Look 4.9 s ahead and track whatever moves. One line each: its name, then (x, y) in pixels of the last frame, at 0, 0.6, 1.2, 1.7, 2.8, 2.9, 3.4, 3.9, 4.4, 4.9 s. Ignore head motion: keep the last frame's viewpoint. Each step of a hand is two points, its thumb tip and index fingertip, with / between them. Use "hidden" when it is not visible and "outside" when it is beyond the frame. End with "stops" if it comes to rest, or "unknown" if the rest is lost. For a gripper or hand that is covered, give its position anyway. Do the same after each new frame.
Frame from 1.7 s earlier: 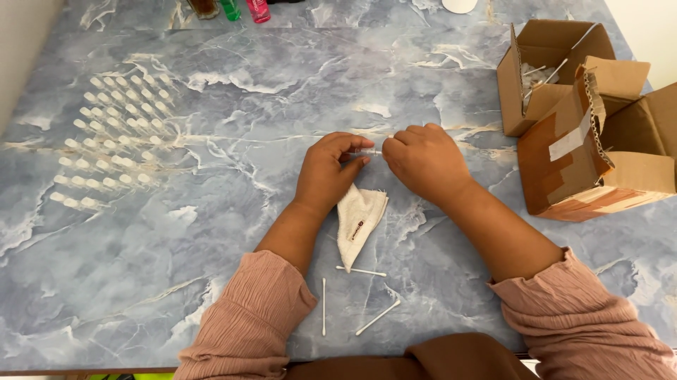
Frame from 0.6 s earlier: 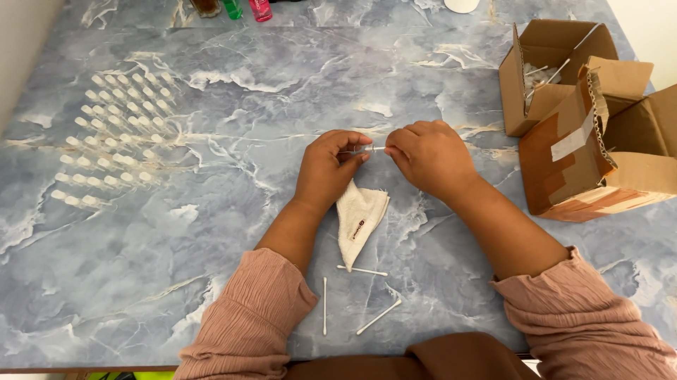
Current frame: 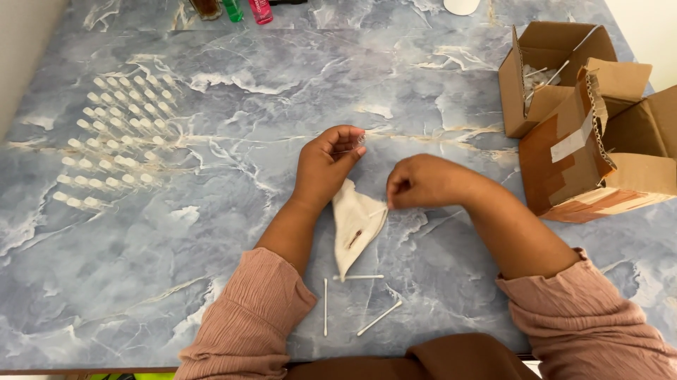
white cotton swab: (381, 211) (391, 229) stops
left hand: (363, 150)/(361, 134) (369, 151)/(367, 133) (363, 147)/(365, 128) (363, 151)/(365, 128) (364, 153)/(363, 125) (408, 149)/(413, 122) (527, 64)/(541, 60) (539, 72)/(540, 68) (519, 67)/(524, 72) (535, 64)/(527, 70)
right hand: (389, 208)/(392, 203) (383, 167)/(382, 159) (380, 161)/(375, 136) (382, 164)/(376, 139) (430, 131)/(428, 105) (470, 135)/(475, 105) (588, 18)/(590, 4) (530, 94)/(531, 92) (536, 83)/(528, 81) (534, 86)/(530, 86)

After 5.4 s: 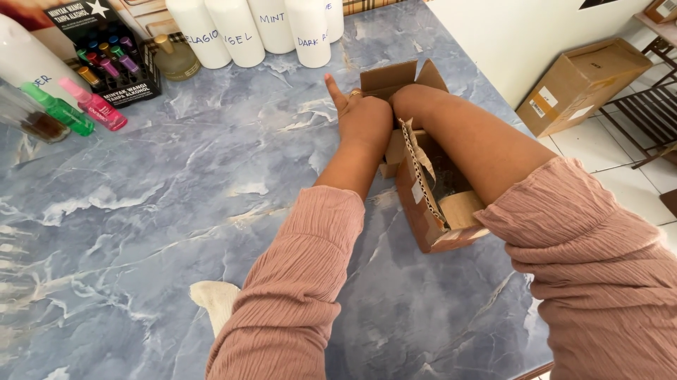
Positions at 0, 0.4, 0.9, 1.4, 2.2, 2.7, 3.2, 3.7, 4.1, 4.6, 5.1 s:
white cotton swab: (290, 324) (290, 324) (290, 324) (290, 324) (290, 324) (277, 307) (233, 286) (238, 286) (239, 286) (255, 362) outside
white cloth with logo: (216, 301) (216, 301) (216, 301) (216, 301) (216, 301) (216, 301) (216, 301) (216, 301) (216, 301) (216, 301) (256, 331)
small white spray pump with tube: hidden hidden hidden (272, 252) (243, 279) (200, 271) (207, 283) (215, 281) (216, 280) (195, 271) (180, 278)
left hand: (371, 121)/(377, 122) (365, 120)/(374, 135) (362, 73)/(373, 85) (261, 274)/(258, 260) (234, 294)/(232, 280) (199, 283)/(200, 264) (217, 290)/(224, 273) (226, 289)/(230, 270) (225, 289)/(231, 270) (200, 282)/(205, 261) (186, 283)/(182, 264)
right hand: (399, 122)/(403, 121) (397, 125)/(398, 128) (383, 78)/(383, 78) (293, 239)/(296, 234) (259, 282)/(252, 272) (282, 308)/(282, 307) (246, 288)/(239, 290) (250, 288)/(241, 290) (248, 288)/(241, 290) (262, 365)/(255, 362) (245, 326)/(232, 306)

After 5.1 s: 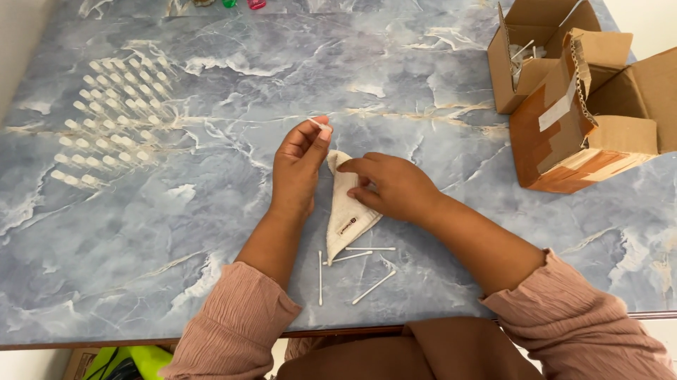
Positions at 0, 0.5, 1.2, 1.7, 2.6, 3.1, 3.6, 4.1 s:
white cloth with logo: (348, 208) (352, 190) (349, 187) (354, 186) (350, 188) (350, 187) (343, 191) (355, 190)
small white spray pump with tube: (320, 126) (336, 135) (353, 156) (355, 160) (354, 158) (354, 157) (336, 143) (357, 155)
left hand: (327, 130)/(323, 116) (330, 139)/(334, 123) (350, 169)/(352, 149) (353, 173)/(355, 156) (351, 173)/(354, 156) (352, 173)/(351, 153) (330, 147)/(328, 130) (362, 159)/(354, 148)
right hand: (352, 192)/(345, 172) (362, 170)/(361, 161) (364, 170)/(362, 164) (366, 174)/(363, 168) (363, 173)/(362, 166) (363, 174)/(359, 167) (353, 183)/(355, 169) (357, 158)/(355, 150)

